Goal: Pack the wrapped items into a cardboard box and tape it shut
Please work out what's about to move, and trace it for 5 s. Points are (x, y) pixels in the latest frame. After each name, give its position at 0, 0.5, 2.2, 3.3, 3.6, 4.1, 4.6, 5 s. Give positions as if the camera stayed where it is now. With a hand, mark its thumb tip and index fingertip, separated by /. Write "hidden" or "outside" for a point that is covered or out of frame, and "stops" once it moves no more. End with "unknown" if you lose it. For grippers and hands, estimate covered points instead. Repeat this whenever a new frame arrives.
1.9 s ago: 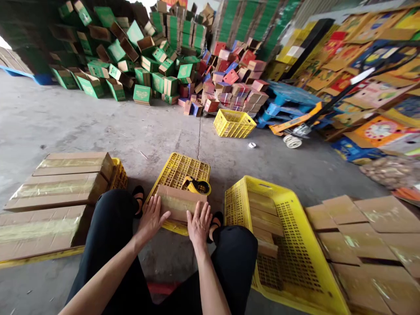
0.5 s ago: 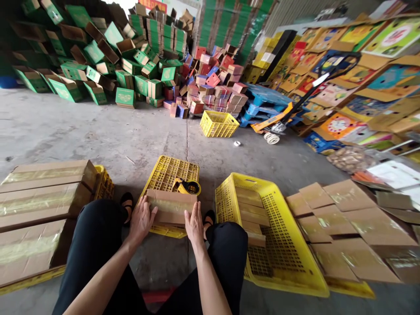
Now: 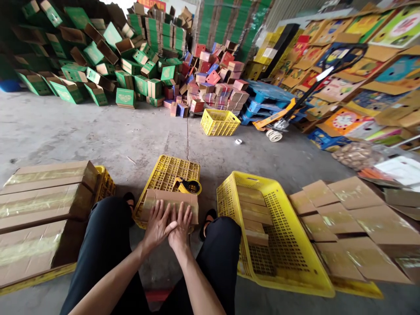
small taped brown cardboard box: (170, 208) (170, 208) (170, 208) (177, 203) (177, 202) (181, 204) stops
left hand: (177, 223)/(172, 205) (171, 225)/(172, 209) (153, 205)/(147, 198) (195, 222)/(195, 200) (195, 223)/(195, 204) (181, 218)/(189, 196) (173, 215)/(179, 200) (177, 218)/(179, 204)
right hand: (170, 219)/(175, 204) (173, 224)/(173, 209) (196, 205)/(196, 197) (189, 210)/(186, 202) (197, 210)/(191, 200) (194, 210)/(194, 195) (184, 216)/(194, 196) (186, 219)/(185, 204)

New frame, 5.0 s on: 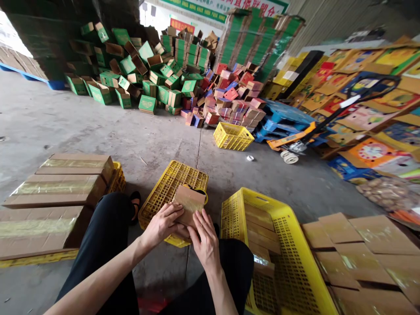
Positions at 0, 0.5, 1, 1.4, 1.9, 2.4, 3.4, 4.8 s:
left hand: (182, 224)/(186, 210) (182, 224)/(186, 209) (183, 210)/(190, 198) (184, 226)/(186, 199) (177, 227)/(179, 205) (175, 225)/(179, 206) (182, 216)/(188, 207) (193, 236)/(199, 209)
right hand: (190, 227)/(192, 211) (190, 212)/(187, 199) (190, 211)/(188, 197) (189, 210)/(189, 197) (183, 212)/(179, 202) (177, 200)/(172, 199) (192, 216)/(190, 203) (202, 211)/(203, 200)

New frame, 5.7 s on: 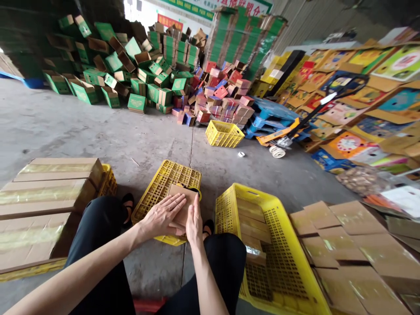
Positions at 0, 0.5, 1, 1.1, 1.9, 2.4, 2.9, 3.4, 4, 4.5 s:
small taped brown cardboard box: (180, 208) (178, 210) (180, 212) (184, 214) (172, 215) (171, 213) stops
left hand: (183, 235)/(186, 200) (169, 212)/(167, 196) (162, 207)/(172, 201) (165, 209)/(174, 205) (150, 204)/(149, 200) (158, 216)/(152, 201) (164, 220)/(158, 203) (164, 221)/(160, 204) (164, 219)/(160, 204) (185, 219)/(186, 209)
right hand: (191, 204)/(195, 194) (188, 205)/(194, 194) (179, 214)/(185, 199) (187, 216)/(193, 201) (198, 221)/(197, 210) (190, 219)/(195, 210) (178, 215)/(186, 207) (164, 217)/(164, 205) (185, 216)/(187, 209) (186, 219)/(186, 208)

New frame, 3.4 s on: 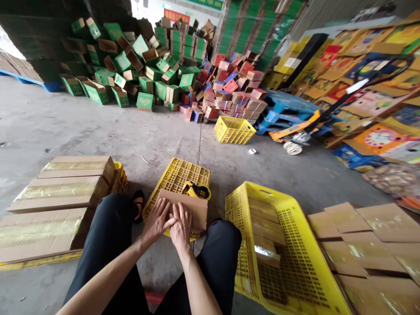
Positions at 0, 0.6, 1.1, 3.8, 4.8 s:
left hand: (174, 219)/(170, 203) (174, 217)/(169, 203) (195, 219)/(196, 208) (188, 231)/(194, 211) (185, 234)/(191, 210)
right hand: (173, 215)/(174, 204) (194, 216)/(197, 208) (195, 218)/(195, 207) (193, 214)/(192, 205) (193, 205)/(192, 195)

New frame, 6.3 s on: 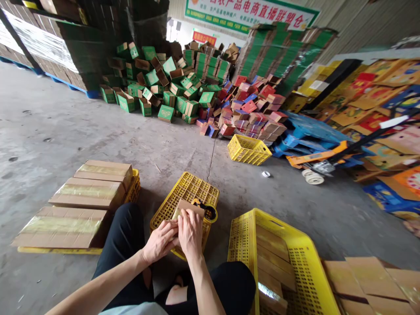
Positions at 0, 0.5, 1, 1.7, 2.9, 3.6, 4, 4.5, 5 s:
small taped brown cardboard box: (187, 220) (188, 220) (189, 220) (187, 224) (182, 234) stops
left hand: (178, 239)/(185, 227) (177, 228)/(182, 218) (177, 218)/(182, 206) (167, 217)/(176, 209) (163, 230)/(160, 218) (177, 238)/(171, 219) (179, 247)/(173, 221) (177, 245)/(173, 221) (177, 248)/(182, 228)
right hand: (181, 217)/(181, 209) (185, 218)/(178, 217) (182, 219)/(179, 209) (169, 230)/(173, 215) (204, 251)/(205, 242) (199, 250)/(204, 238) (187, 245)/(194, 232) (184, 246)/(185, 235) (186, 252)/(186, 241)

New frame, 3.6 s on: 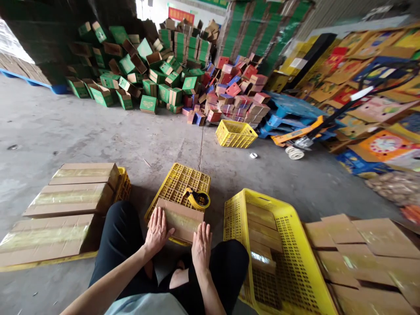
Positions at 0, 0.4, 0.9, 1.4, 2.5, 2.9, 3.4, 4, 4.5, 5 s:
left hand: (173, 226)/(165, 210) (176, 234)/(168, 211) (174, 233)/(167, 212) (174, 235)/(176, 217) (171, 225)/(166, 208) (170, 228)/(166, 208) (163, 223)/(166, 209) (169, 222)/(165, 206) (184, 231)/(182, 212) (176, 231)/(180, 216)
right hand: (195, 234)/(199, 222) (183, 231)/(188, 219) (180, 233)/(180, 222) (182, 238)/(181, 228) (191, 229)/(199, 217) (179, 224)/(187, 215) (167, 218)/(165, 209) (191, 228)/(197, 217) stops

